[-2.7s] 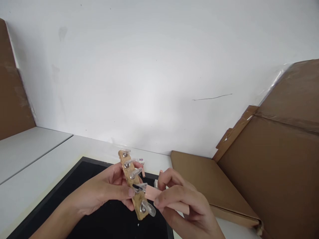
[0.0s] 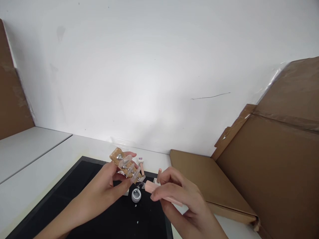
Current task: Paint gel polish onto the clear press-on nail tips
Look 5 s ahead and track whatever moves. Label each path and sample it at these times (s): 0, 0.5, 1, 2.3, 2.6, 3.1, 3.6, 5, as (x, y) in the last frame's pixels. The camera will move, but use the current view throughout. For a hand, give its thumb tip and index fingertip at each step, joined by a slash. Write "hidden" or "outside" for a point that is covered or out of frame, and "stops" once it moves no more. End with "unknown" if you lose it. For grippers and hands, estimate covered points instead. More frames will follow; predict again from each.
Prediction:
wooden nail stand with clear nail tips: (128, 167) (125, 166) (126, 168) (129, 170) (131, 174) (132, 176) stops
pink-handled gel polish brush: (162, 193) (174, 182) (182, 191) (166, 186) (161, 183) (159, 183) (158, 182) (161, 185)
left hand: (135, 174)/(136, 155) (134, 173)/(134, 153) (133, 171)/(132, 153) (138, 181)/(139, 162) (139, 183)/(141, 166) (139, 186)/(141, 167) stops
right hand: (166, 195)/(152, 204) (176, 184)/(163, 186) (178, 187)/(171, 190) (165, 182)/(161, 180) (161, 180)/(157, 179) (160, 180)/(156, 180) (158, 179)/(154, 178) (161, 182)/(158, 181)

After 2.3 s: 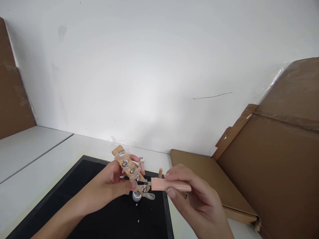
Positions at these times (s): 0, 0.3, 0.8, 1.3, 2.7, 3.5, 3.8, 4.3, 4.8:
wooden nail stand with clear nail tips: (131, 170) (133, 173) (134, 175) stops
pink-handled gel polish brush: (168, 185) (163, 182) (162, 183) (161, 182) (163, 184) (161, 185) (161, 185) (164, 187) (167, 184)
left hand: (140, 181)/(141, 162) (141, 182)/(143, 165) (141, 186)/(143, 167) (142, 187)/(144, 167) (141, 187)/(143, 167) (143, 188)/(144, 169) (141, 188)/(143, 166) stops
right hand: (167, 182)/(164, 180) (164, 180)/(160, 178) (162, 180)/(158, 179) (161, 179)/(157, 177) (163, 181)/(161, 181) (163, 179)/(155, 182) (163, 180)/(156, 182) (163, 183)/(159, 182) (165, 181)/(161, 182)

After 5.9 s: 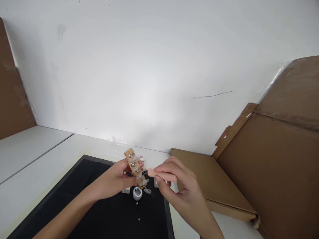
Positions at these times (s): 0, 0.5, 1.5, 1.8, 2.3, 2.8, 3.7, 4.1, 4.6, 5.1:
wooden nail stand with clear nail tips: (136, 169) (136, 168) (137, 169) (137, 169) (137, 168) (137, 169) (135, 169) (136, 172) (138, 179) (139, 182)
pink-handled gel polish brush: (160, 175) (156, 180) (157, 179) (161, 175) (161, 180) (161, 176) (158, 182) (166, 174) (167, 186) (162, 181)
left hand: (143, 179)/(143, 168) (142, 177)/(142, 173) (143, 177)/(144, 177) (143, 177)/(145, 174) (142, 176)/(144, 176) (142, 175)/(147, 176) (143, 178)/(141, 173) (141, 183)/(142, 172) (143, 187)/(145, 173) (143, 189)/(145, 179)
right hand: (160, 174)/(153, 175) (153, 179)/(147, 185) (155, 177)/(149, 184) (159, 173)/(154, 177) (158, 176)/(153, 179) (157, 172)/(154, 178) (156, 180)/(151, 182) (162, 172)/(159, 173) (162, 186)/(158, 182) (159, 180)/(154, 177)

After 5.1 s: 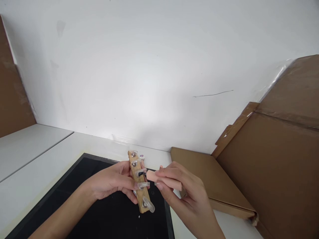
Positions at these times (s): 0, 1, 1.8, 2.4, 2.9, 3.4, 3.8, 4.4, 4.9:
wooden nail stand with clear nail tips: (139, 181) (139, 181) (137, 177) (138, 174) (137, 173) (137, 174) (136, 172) stops
pink-handled gel polish brush: (162, 180) (171, 180) (166, 178) (162, 182) (170, 178) (167, 180) (163, 188) (164, 184) (168, 182)
left hand: (143, 188)/(145, 178) (143, 189)/(145, 175) (144, 185)/(145, 172) (142, 185)/(144, 171) (141, 183)/(144, 171) (141, 183)/(144, 171) (141, 182)/(144, 169) (143, 179)/(144, 169) (143, 178)/(144, 168)
right hand: (160, 179)/(154, 176) (167, 178)/(164, 177) (163, 176)/(158, 176) (159, 181)/(153, 182) (166, 176)/(162, 175) (164, 179)/(159, 179) (159, 187)/(156, 189) (161, 183)/(156, 183) (165, 179)/(159, 180)

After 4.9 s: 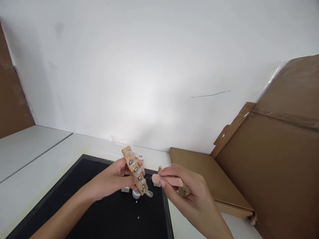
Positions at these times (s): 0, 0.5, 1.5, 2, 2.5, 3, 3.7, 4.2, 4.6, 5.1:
pink-handled gel polish brush: (166, 181) (167, 185) (166, 180) (169, 181) (164, 183) (167, 182) (163, 180) (159, 182) (168, 177) (166, 183)
right hand: (163, 178)/(158, 179) (162, 183)/(158, 183) (164, 177)/(158, 180) (165, 178)/(161, 179) (160, 180)/(157, 183) (161, 179)/(158, 182) (159, 176)/(156, 180) (155, 179)/(153, 183) (163, 173)/(161, 178) (163, 183)/(155, 178)

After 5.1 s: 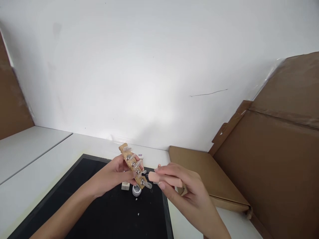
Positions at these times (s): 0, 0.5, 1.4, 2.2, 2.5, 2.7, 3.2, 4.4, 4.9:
pink-handled gel polish brush: (164, 179) (163, 178) (170, 173) (162, 175) (162, 175) (162, 175) (162, 175) (167, 175) (161, 178)
right hand: (161, 179)/(154, 175) (160, 179)/(151, 172) (165, 171)/(159, 169) (158, 172)/(153, 174) (158, 173)/(153, 176) (158, 173)/(153, 177) (157, 172)/(152, 176) (163, 172)/(158, 174) (157, 176)/(153, 177)

